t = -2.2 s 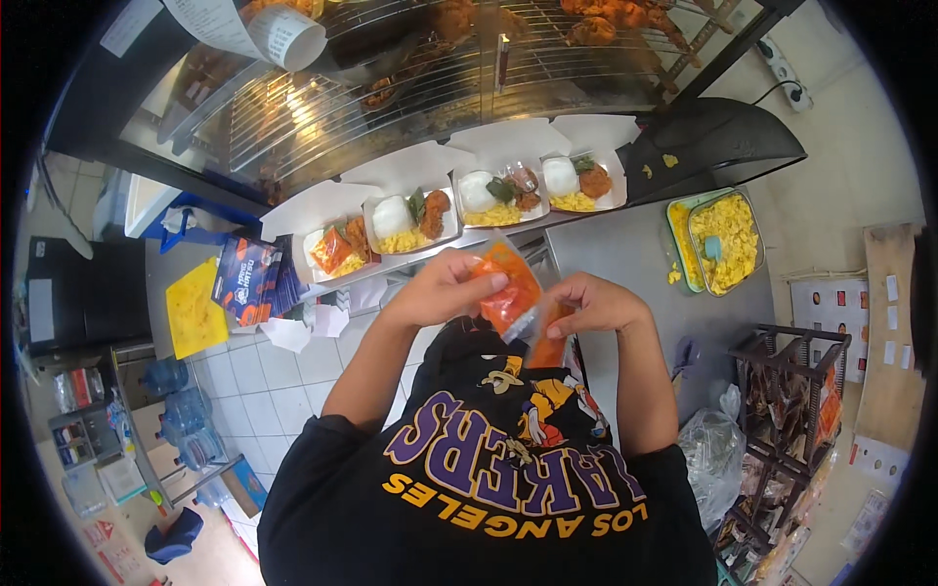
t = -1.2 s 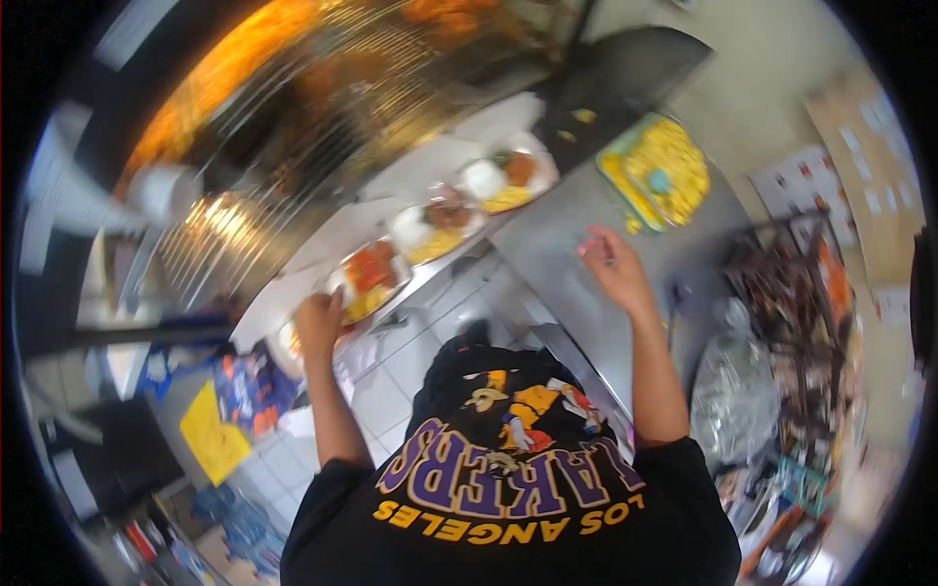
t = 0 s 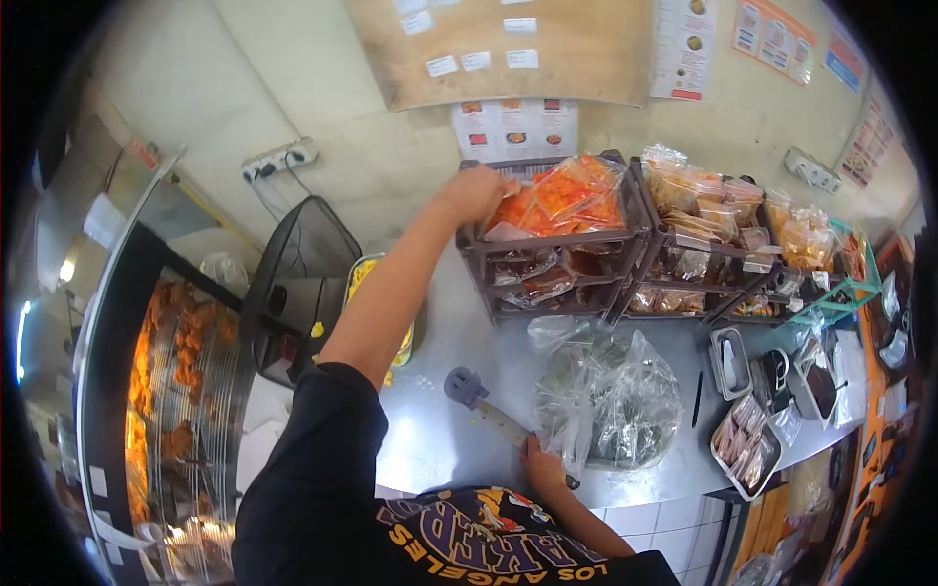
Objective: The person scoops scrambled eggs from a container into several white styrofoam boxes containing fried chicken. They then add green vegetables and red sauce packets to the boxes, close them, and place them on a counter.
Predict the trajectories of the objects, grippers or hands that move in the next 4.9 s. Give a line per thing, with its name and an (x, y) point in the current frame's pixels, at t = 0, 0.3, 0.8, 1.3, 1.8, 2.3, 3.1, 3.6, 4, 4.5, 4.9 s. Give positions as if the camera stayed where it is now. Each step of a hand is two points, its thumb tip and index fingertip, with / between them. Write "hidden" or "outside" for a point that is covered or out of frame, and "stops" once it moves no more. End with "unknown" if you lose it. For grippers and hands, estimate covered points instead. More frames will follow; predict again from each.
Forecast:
red sauce packet: (513, 202) (311, 307) (305, 408) stops
large black-handled knife: (513, 431) (523, 431) (529, 449) stops
long white paper receipt: (136, 537) (136, 537) (136, 537) (136, 537) (134, 531) (142, 535) (151, 537) (157, 538) (158, 540) (157, 539) (175, 514)
left hand: (500, 194)/(495, 191) (311, 327)/(306, 312) (322, 455)/(311, 441) (189, 552)/(179, 551) (165, 532)/(155, 526) (190, 546)/(185, 536) (220, 556)/(216, 544) (237, 560)/(237, 548) (239, 565)/(240, 554) stops
right hand: (518, 454)/(530, 438) (536, 454)/(543, 436) (465, 447)/(467, 427) (174, 509)/(160, 504) (103, 515)/(95, 513) (101, 512)/(94, 509) (101, 509)/(96, 508) (103, 507)/(97, 506) (109, 514)/(94, 510) (107, 517)/(97, 515) (150, 522)/(135, 514)

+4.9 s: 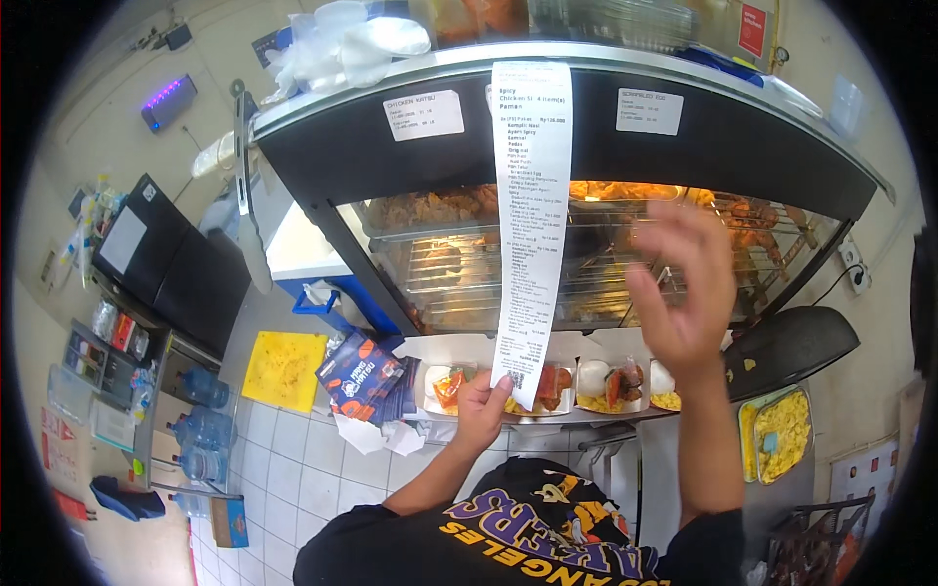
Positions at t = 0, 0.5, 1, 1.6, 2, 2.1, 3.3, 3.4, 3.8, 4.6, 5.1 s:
long white paper receipt: (532, 234) (537, 234) hidden hidden hidden hidden hidden hidden hidden hidden (680, 343)
brown sauce sachet: hidden hidden hidden hidden hidden hidden outside outside (692, 572) (660, 533) (629, 506)
left hand: (505, 379)/(520, 373) (514, 381)/(527, 373) (597, 391)/(594, 408) (707, 539)/(693, 548) outside outside unknown
right hand: (628, 267)/(642, 229) (664, 448)/(662, 444) (668, 518)/(676, 508) unknown

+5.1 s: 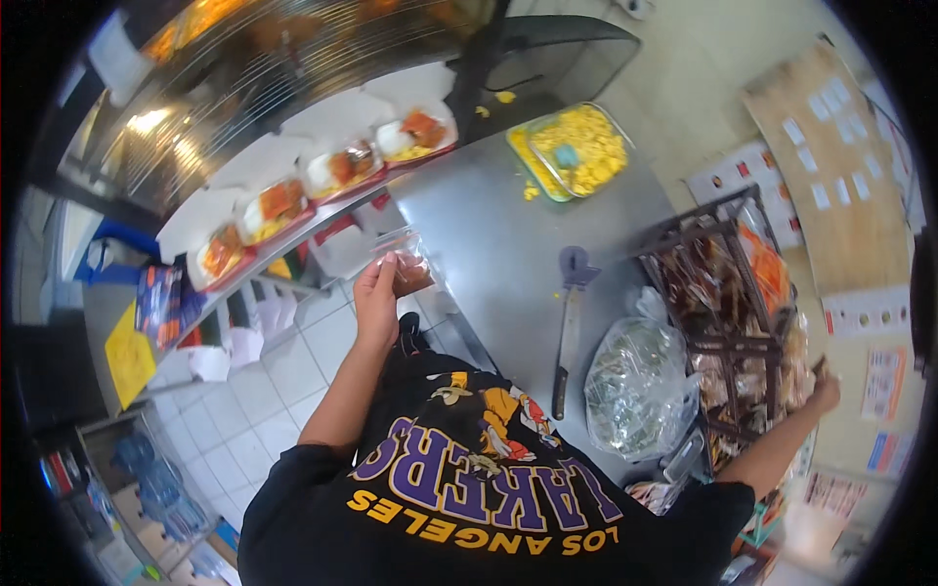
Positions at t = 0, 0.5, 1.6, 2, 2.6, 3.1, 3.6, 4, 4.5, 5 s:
brown sauce sachet: (406, 264) (363, 247) (363, 157) stops
brown sauce sachet: (819, 369) (555, 233) hidden hidden hidden (403, 121) stops
brown sauce sachet: hidden hidden hidden (775, 371) (790, 345) (601, 366) (353, 305) (246, 281) (219, 249) (191, 248)
brown sauce sachet: hidden hidden hidden hidden (801, 354) (619, 378) (359, 295) (273, 262) (261, 195) (261, 195)
left hand: (389, 256)/(407, 255) (339, 238)/(352, 228) (450, 239)/(458, 239) (460, 304)/(465, 306) (506, 314)/(509, 313) (591, 350)/(598, 354) (347, 295)/(362, 298) (233, 284)/(251, 276) (233, 268)/(232, 260) (144, 86)/(114, 87)
right hand: (826, 378)/(828, 378) (577, 211)/(565, 211) (775, 382)/(783, 373) (774, 373)/(772, 373) (808, 347)/(803, 344) (628, 364)/(651, 327) (378, 301)/(384, 286) (299, 270)/(300, 262) (320, 220)/(327, 207) unknown

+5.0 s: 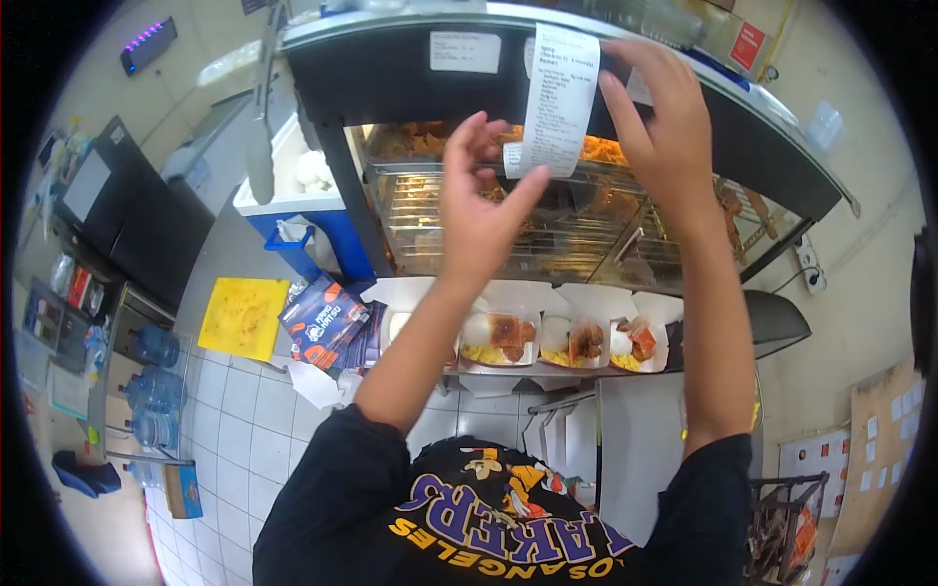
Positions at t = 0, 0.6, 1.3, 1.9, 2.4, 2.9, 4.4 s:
long white paper receipt: (557, 105) (549, 182) (540, 210) (540, 210) (538, 203) (537, 202) (540, 188)
left hand: (536, 180)/(487, 127) (532, 306)/(532, 290) (510, 346)/(521, 338) (507, 350)/(523, 345) (502, 345)/(520, 344) (501, 344)/(518, 345) (509, 326)/(526, 334)
right hand: (610, 90)/(613, 64) (577, 51)/(574, 31) (577, 48)/(578, 34) (579, 47)/(583, 36) (571, 47)/(568, 30) (573, 52)/(577, 31) (559, 61)/(582, 35)

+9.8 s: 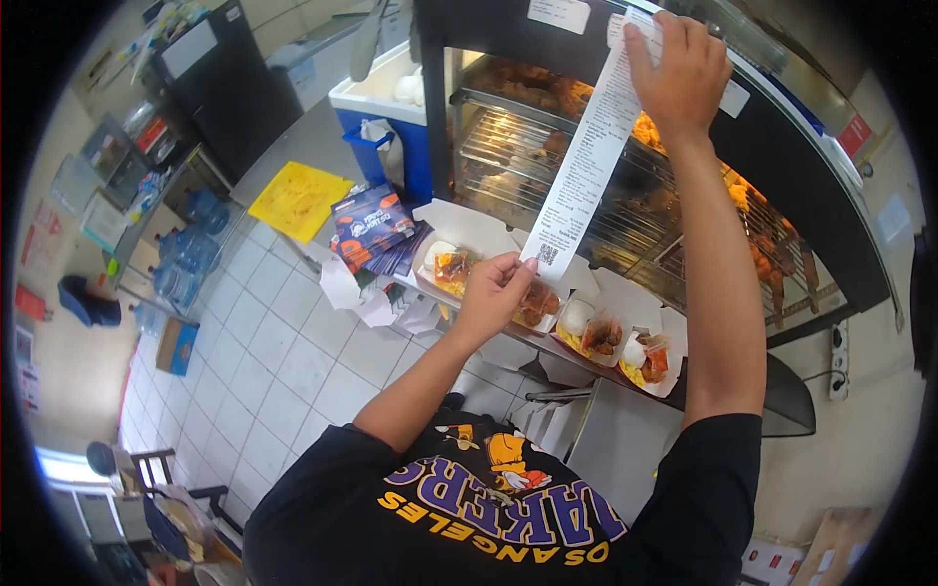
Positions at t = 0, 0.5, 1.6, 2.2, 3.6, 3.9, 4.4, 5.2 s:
long white paper receipt: (594, 149) (623, 114) (618, 102) stops
brown sauce sachet: (454, 265) (454, 265) (454, 265) (454, 265) (454, 265) (454, 265) (437, 274) (577, 493)
open white meal box: (447, 267) (447, 267) (447, 267) (447, 267) (447, 267) (456, 276) (433, 281) (570, 485)
left hand: (533, 263)/(541, 274) (402, 301)/(415, 306) (322, 276)/(330, 282) (419, 302)/(427, 309) (418, 264)/(409, 256) (431, 251)/(421, 255) (401, 268)/(402, 271) (569, 437)/(561, 434)
right hand: (631, 37)/(660, 16) (638, 27)/(660, 18) (718, 164)/(719, 147) (646, 208)/(641, 169) (566, 270)/(576, 244) (542, 319)/(550, 305) (462, 364)/(470, 359) (565, 517)/(580, 514)

